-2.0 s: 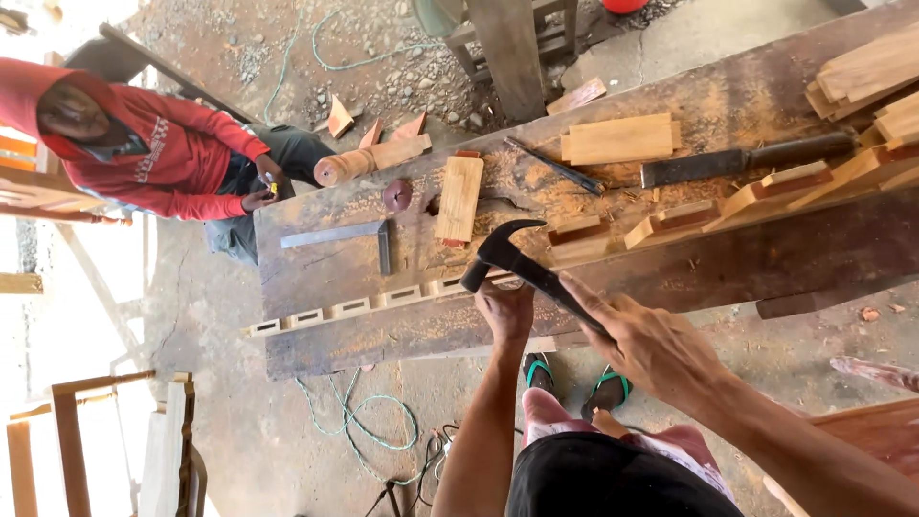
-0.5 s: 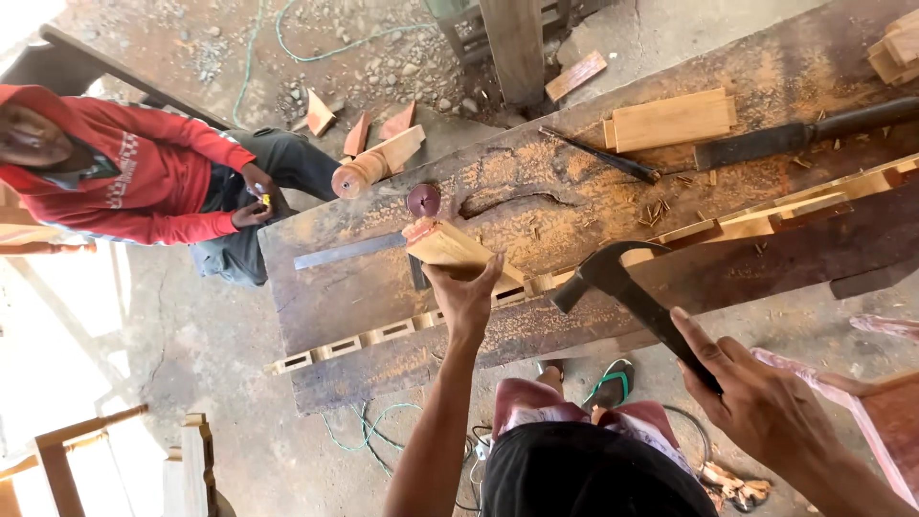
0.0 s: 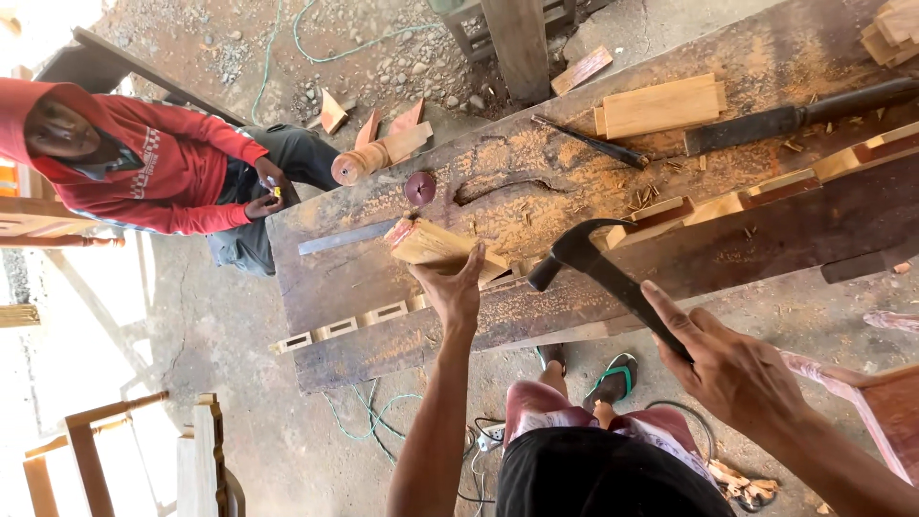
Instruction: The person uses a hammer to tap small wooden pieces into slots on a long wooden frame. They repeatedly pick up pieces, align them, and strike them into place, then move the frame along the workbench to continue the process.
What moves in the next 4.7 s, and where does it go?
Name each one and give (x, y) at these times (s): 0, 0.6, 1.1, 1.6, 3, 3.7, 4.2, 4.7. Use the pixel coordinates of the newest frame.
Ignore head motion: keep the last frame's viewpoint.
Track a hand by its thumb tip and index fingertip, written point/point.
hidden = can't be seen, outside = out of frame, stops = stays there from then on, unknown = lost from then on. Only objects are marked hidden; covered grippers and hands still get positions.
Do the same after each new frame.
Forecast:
black claw hammer: (606, 276) (593, 269) (590, 267) (515, 275) (705, 342) (704, 288) (672, 291) (623, 295)
long wooden rail with slots: (632, 236) (632, 236) (632, 236) (632, 236) (632, 236) (612, 243) (508, 252) (605, 248)
wooden slat with tenons: (445, 250) (462, 276) (467, 283) (481, 284) (498, 285) (510, 278) (460, 260) (482, 289)
left hand: (484, 247)/(432, 253) (511, 272)/(424, 286) (516, 275)/(439, 283) (519, 274)/(461, 275) (525, 292)/(476, 262) (506, 293)/(488, 276) (472, 276)/(443, 263) (495, 297)/(462, 283)
right hand: (653, 350)/(651, 275) (657, 348)/(650, 272) (658, 350)/(648, 271) (584, 354)/(562, 277) (710, 387)/(684, 392) (637, 306)/(655, 304) (530, 215)/(530, 200) (716, 148)/(716, 117)

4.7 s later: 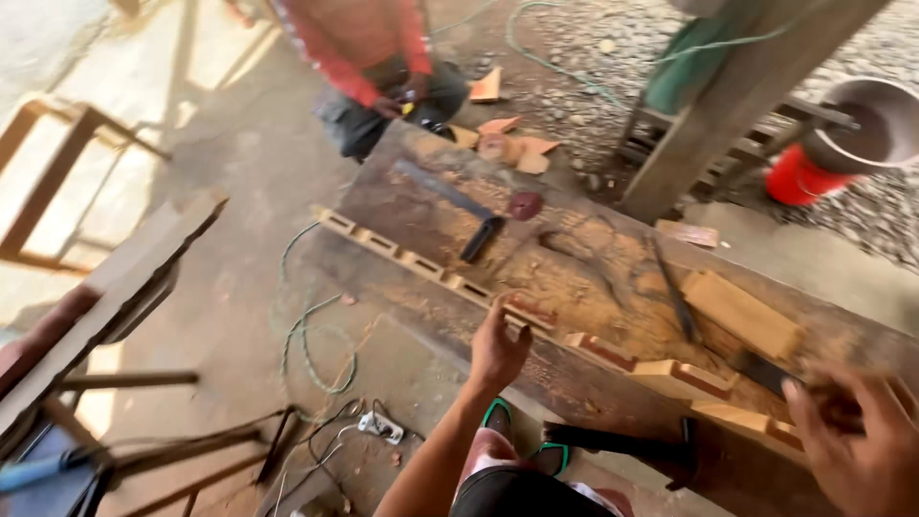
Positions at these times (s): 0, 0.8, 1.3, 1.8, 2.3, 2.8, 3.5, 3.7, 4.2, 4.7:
black claw hammer: (632, 445) (632, 445) (632, 445) (632, 445) (632, 445) (632, 445) (632, 445) (620, 437) (658, 490) (487, 349)
long wooden rail with slots: (639, 373) (597, 334) (614, 335) (617, 343) (569, 336) (556, 330) (556, 317) (569, 337) (590, 364) (590, 364)
wooden slat with tenons: (741, 314) hidden hidden (716, 138) (465, 240) (483, 252) (477, 270) (482, 285) (478, 285) (479, 294)
left hand: (530, 328)/(517, 295) (515, 316)/(503, 275) (453, 276)/(466, 259) (449, 277)/(460, 270) (448, 290)/(451, 273) (462, 289)/(471, 267) (463, 283)/(477, 270) (466, 292)/(473, 280) stops

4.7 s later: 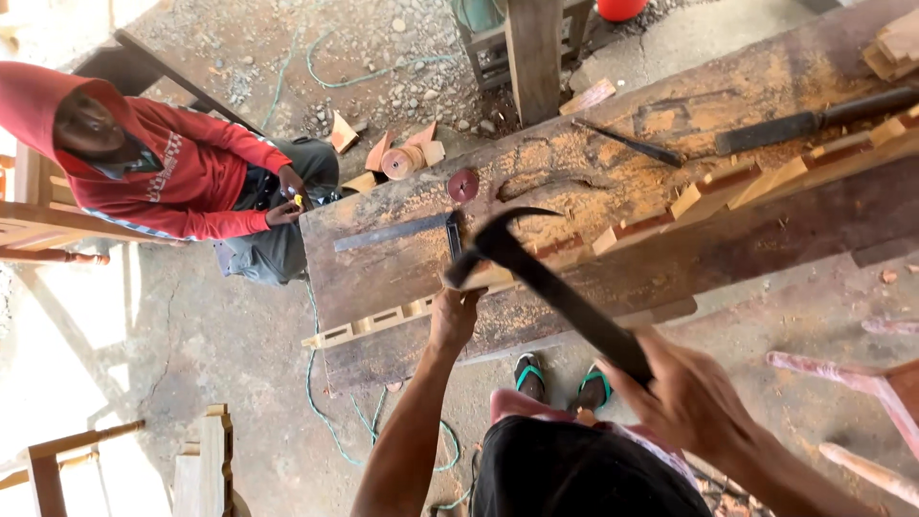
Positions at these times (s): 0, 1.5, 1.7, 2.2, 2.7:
black claw hammer: (553, 290) (522, 285) (525, 288) (671, 346) (639, 307)
left hand: (479, 290)/(475, 276) (488, 288)/(484, 275) (491, 287)/(486, 272) (497, 283)/(491, 267) (490, 278)/(483, 266)
right hand: (610, 370)/(619, 347) (579, 357)/(600, 342) (581, 358)/(604, 346) (670, 401)/(683, 417) (605, 331)/(617, 340)

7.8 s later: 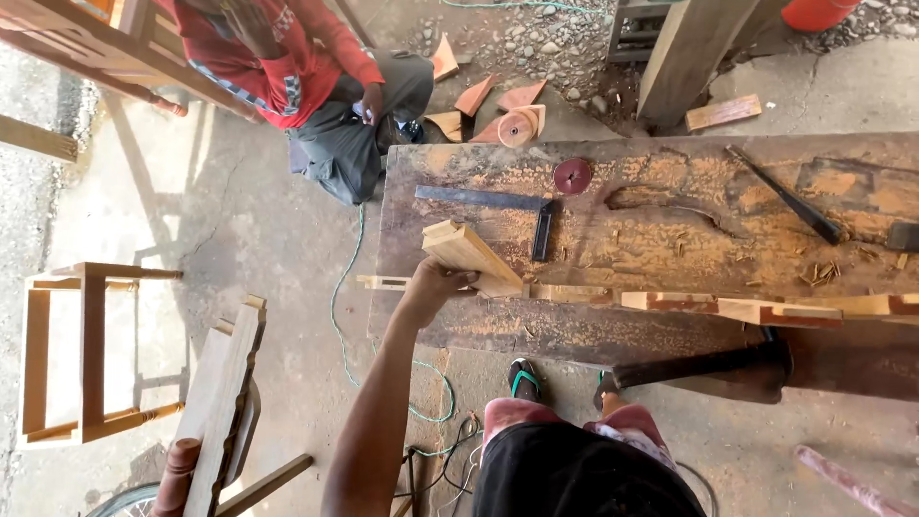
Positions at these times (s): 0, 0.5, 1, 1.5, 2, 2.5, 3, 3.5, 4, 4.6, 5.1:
black claw hammer: (711, 363) (711, 363) (711, 363) (711, 363) (734, 373) (669, 417) (524, 340) (533, 325) (530, 318) (615, 395) (704, 455)
long wooden rail with slots: (711, 303) (701, 305) (699, 301) (706, 311) (698, 320) stops
wooden slat with tenons: (471, 258) (472, 260) (481, 271) (490, 261) (493, 282) (495, 287) (485, 303) (493, 294) (490, 283) (506, 280) (604, 284)
left hand: (472, 275)/(474, 265) (473, 277)/(476, 266) (481, 289)/(482, 275) (491, 281)/(490, 271) (495, 297)/(496, 286) (495, 309)/(495, 291) (492, 315)/(492, 294) (493, 306)/(495, 288) (494, 305)/(493, 289) (512, 296)/(510, 278) (609, 301)/(611, 282)

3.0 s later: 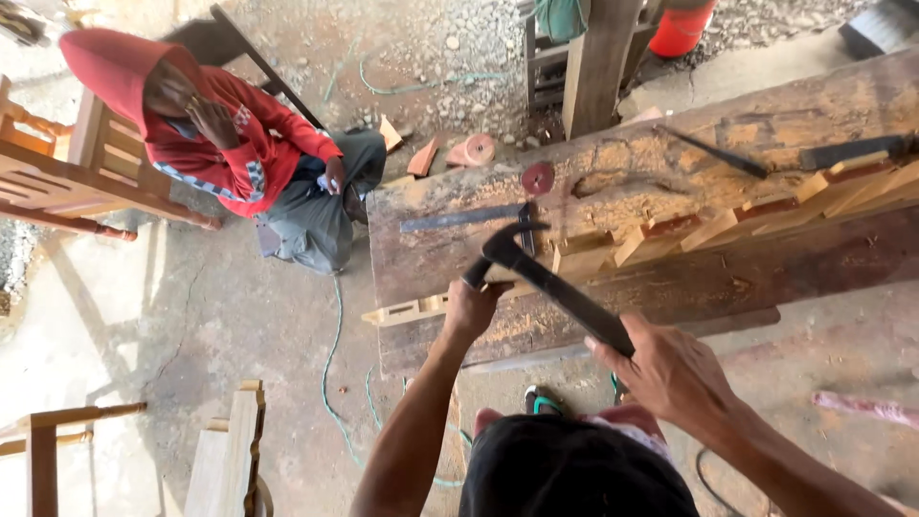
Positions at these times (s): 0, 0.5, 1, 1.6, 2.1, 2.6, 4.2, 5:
black claw hammer: (549, 284) (552, 272) (547, 267) (641, 321) (731, 369) (751, 307) (729, 286) (729, 286)
long wooden rail with slots: (682, 241) (682, 241) (682, 241) (682, 241) (682, 241) outside (810, 167) (790, 169)
wooden slat with tenons: (500, 273) (504, 267) (498, 260) (502, 261) (582, 241) (583, 249) (580, 266) (605, 246)
left hand: (509, 283)/(505, 263) (506, 278)/(504, 261) (506, 278)/(502, 264) (519, 271)/(512, 258) (606, 249)/(602, 234) (629, 251)/(619, 233) (609, 249)/(589, 247) (605, 244)/(586, 234)
right hand: (597, 349)/(624, 342) (598, 335)/(625, 330) (594, 334)/(622, 327) (684, 384)/(698, 381) (762, 430)/(774, 428) (802, 350)/(823, 357) unknown

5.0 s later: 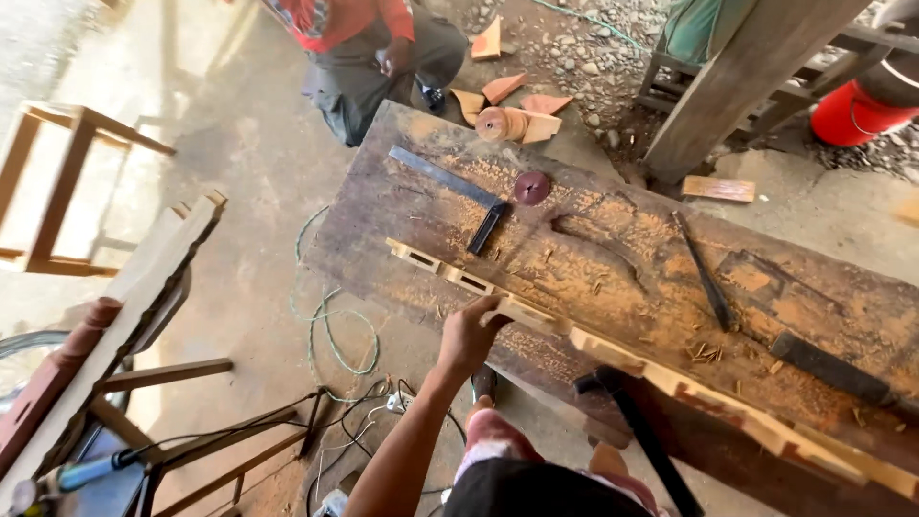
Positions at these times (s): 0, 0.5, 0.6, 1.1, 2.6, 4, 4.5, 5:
long wooden rail with slots: (689, 391) (644, 369) (643, 360) (715, 414) (715, 414) hidden hidden hidden
wooden slat with tenons: (528, 314) (505, 304) (503, 302) hidden hidden (524, 329) stops
wooden slat with tenons: hidden (497, 239) (505, 238) (496, 249) (486, 263) hidden hidden hidden
left hand: (508, 321)/(502, 299) (506, 318)/(488, 316) (500, 313)/(487, 312) (496, 281)/(502, 224) (470, 278)/(480, 257) unknown
right hand: (748, 228)/(815, 145) (473, 269)/(502, 212) (482, 272)/(518, 215) (481, 290)/(517, 224) (477, 259)/(537, 210) outside outside outside

